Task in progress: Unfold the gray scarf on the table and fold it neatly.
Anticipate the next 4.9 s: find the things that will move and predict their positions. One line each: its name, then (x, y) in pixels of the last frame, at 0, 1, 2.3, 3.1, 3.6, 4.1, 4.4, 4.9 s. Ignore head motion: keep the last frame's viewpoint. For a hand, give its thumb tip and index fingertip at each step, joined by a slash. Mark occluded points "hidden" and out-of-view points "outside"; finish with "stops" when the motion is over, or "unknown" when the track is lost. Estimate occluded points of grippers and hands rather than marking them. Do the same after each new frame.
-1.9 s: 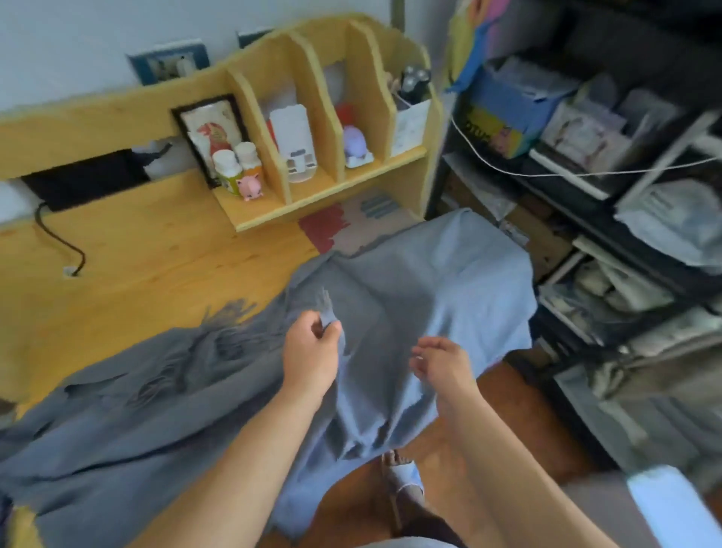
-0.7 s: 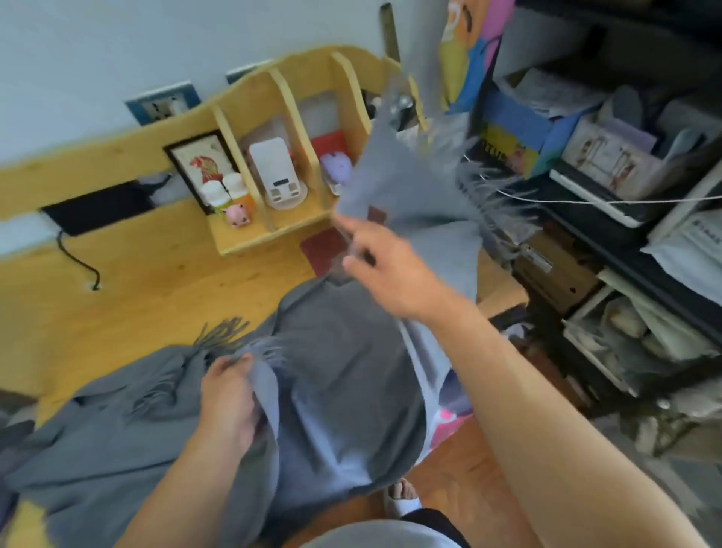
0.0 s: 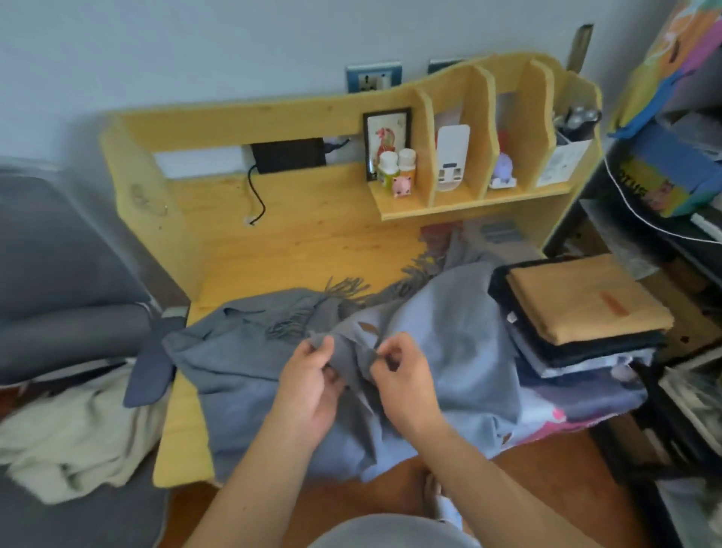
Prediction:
gray fringed scarf: (355, 367) (366, 345) (363, 354) (366, 362) (358, 356) (362, 344) (354, 410) (366, 367)
left hand: (335, 342)/(337, 341) (358, 332)/(384, 350) (351, 316)/(344, 297) (344, 322)/(339, 322) (344, 329)/(347, 326) (343, 335)/(335, 276) (367, 313)/(339, 243) (386, 268)/(414, 203)
right hand: (378, 364)/(377, 357) (388, 391)/(367, 383) (371, 315)/(370, 312) (384, 295)/(382, 299) (359, 322)/(354, 320) (353, 340)/(352, 313) (352, 329)/(355, 306) (378, 267)/(388, 257)

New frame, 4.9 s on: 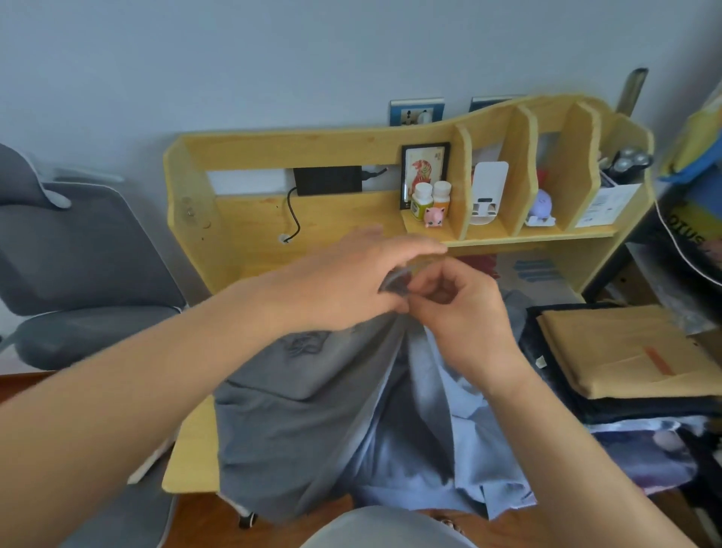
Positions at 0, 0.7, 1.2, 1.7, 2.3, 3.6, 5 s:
gray fringed scarf: (378, 401) (397, 388) (397, 393) (395, 392) (383, 374) (356, 66) (300, 156)
left hand: (408, 303)/(442, 240) (426, 243)/(434, 249) (424, 269)/(426, 265) (414, 272)/(414, 269) (422, 201)/(427, 205) outside outside
right hand: (400, 300)/(411, 292) (427, 263)/(441, 244) (426, 265)/(440, 243) (424, 268)/(432, 245) (438, 284)/(458, 274) outside outside

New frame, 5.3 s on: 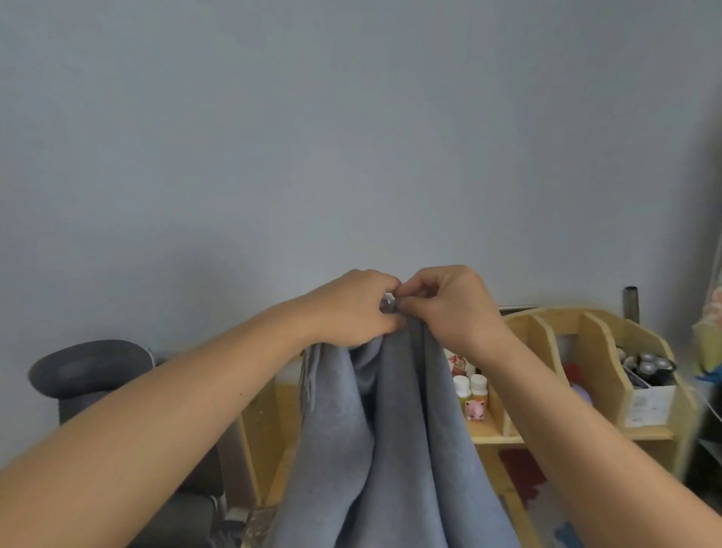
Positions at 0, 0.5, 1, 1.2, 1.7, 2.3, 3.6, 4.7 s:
gray fringed scarf: (389, 446) (390, 427) (336, 388) (317, 391) (324, 388) (335, 399) (377, 496) (343, 435)
left hand: (406, 317)/(400, 314) (342, 247)/(349, 252) (301, 177)/(310, 183) (297, 178)/(308, 187) (284, 152)/(297, 162) (229, 162)/(241, 169) (394, 371)/(391, 365) (302, 311)/(278, 326)
right hand: (400, 302)/(393, 298) (415, 361)/(413, 350) (385, 363)/(392, 364) (357, 396)/(356, 381) (357, 375)/(344, 375) (433, 359)/(424, 376) (370, 354)/(371, 362) (463, 302)/(453, 313)

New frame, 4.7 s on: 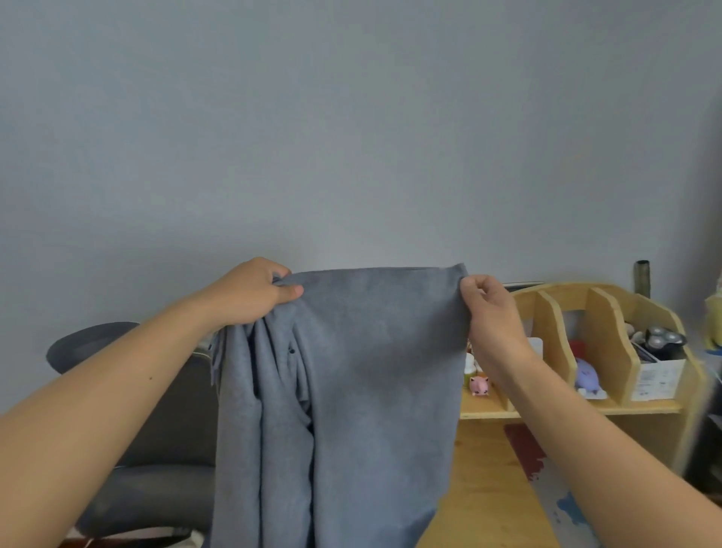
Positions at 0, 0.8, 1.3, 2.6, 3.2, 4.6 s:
gray fringed scarf: (344, 407) (361, 414) (377, 422) (345, 469) (334, 437) (308, 401)
left hand: (302, 287)/(278, 303) (312, 310)/(302, 325) (331, 337)/(311, 350) (342, 291)/(312, 292) (283, 242)/(266, 255) (277, 173)/(266, 179)
right hand: (464, 275)/(454, 287) (467, 260)/(452, 286) (493, 261)/(477, 267) (359, 367)/(359, 345) (392, 383)/(394, 393) (339, 344)/(359, 314)

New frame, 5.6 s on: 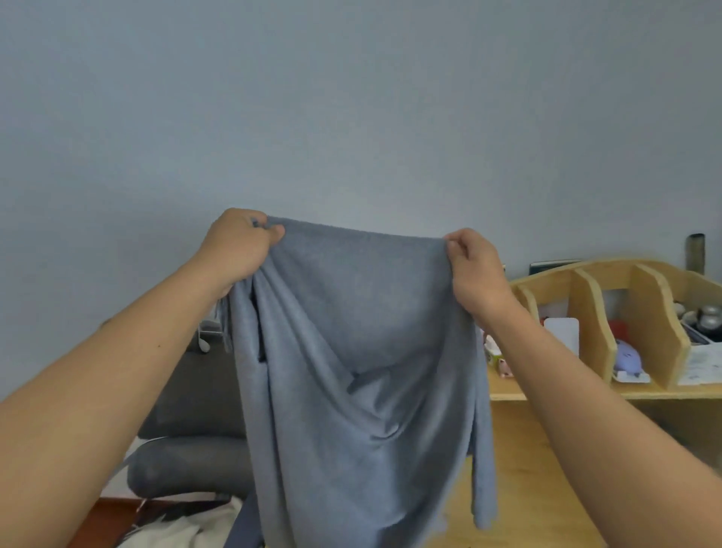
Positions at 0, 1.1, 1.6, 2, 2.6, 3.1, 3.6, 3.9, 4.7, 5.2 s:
gray fringed scarf: (361, 384) (388, 478) (374, 458) (367, 461) (368, 449) (362, 418) (374, 362) (361, 370) (388, 270) (384, 262)
left hand: (279, 228)/(252, 233) (390, 352)/(373, 353) (369, 299)/(345, 307) (368, 296)/(340, 305) (310, 291)/(287, 313) (284, 282)/(260, 308) (224, 203)/(219, 228) (306, 278)/(288, 251) (194, 117)/(214, 101) (162, 93)/(184, 87)
right hand: (453, 244)/(439, 249) (396, 372)/(386, 337) (438, 393)/(426, 378) (378, 368)/(380, 350) (434, 408)/(435, 406) (532, 334)/(521, 337) (446, 227)/(465, 211) (531, 202)/(531, 205) (595, 12)/(574, 13) (591, 16)/outside

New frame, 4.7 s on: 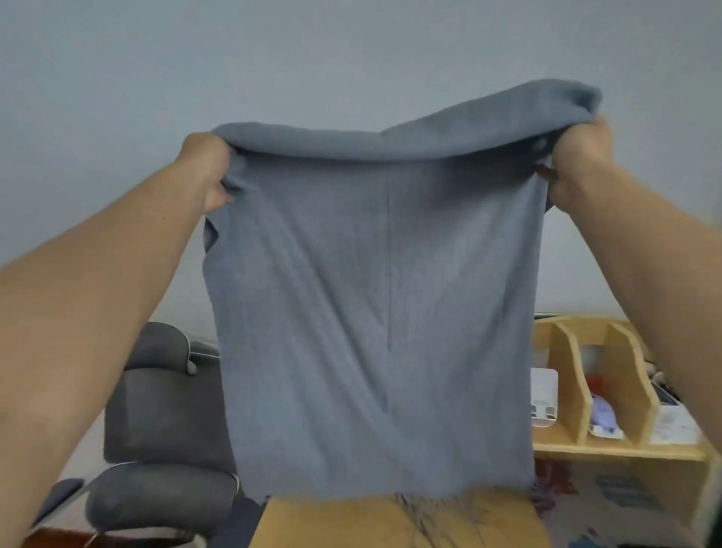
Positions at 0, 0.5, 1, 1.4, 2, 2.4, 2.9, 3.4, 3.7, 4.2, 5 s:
gray fringed scarf: (384, 311) (381, 303) (361, 289) (360, 257) (375, 441) (374, 467) (379, 499) outside outside outside outside
left hand: (225, 161)/(245, 148) (202, 139)/(220, 135) (139, 63)/(146, 82) outside (244, 281)/(244, 283) (268, 305)/(260, 292) (258, 389)/(261, 391) outside outside outside (242, 429)/(256, 420)
right hand: (569, 117)/(554, 114) (566, 121)/(558, 101) (582, 52)/(568, 39) outside (479, 267)/(486, 254) (508, 312)/(502, 293) (526, 403)/(511, 387) outside outside outside (554, 485)/(527, 482)

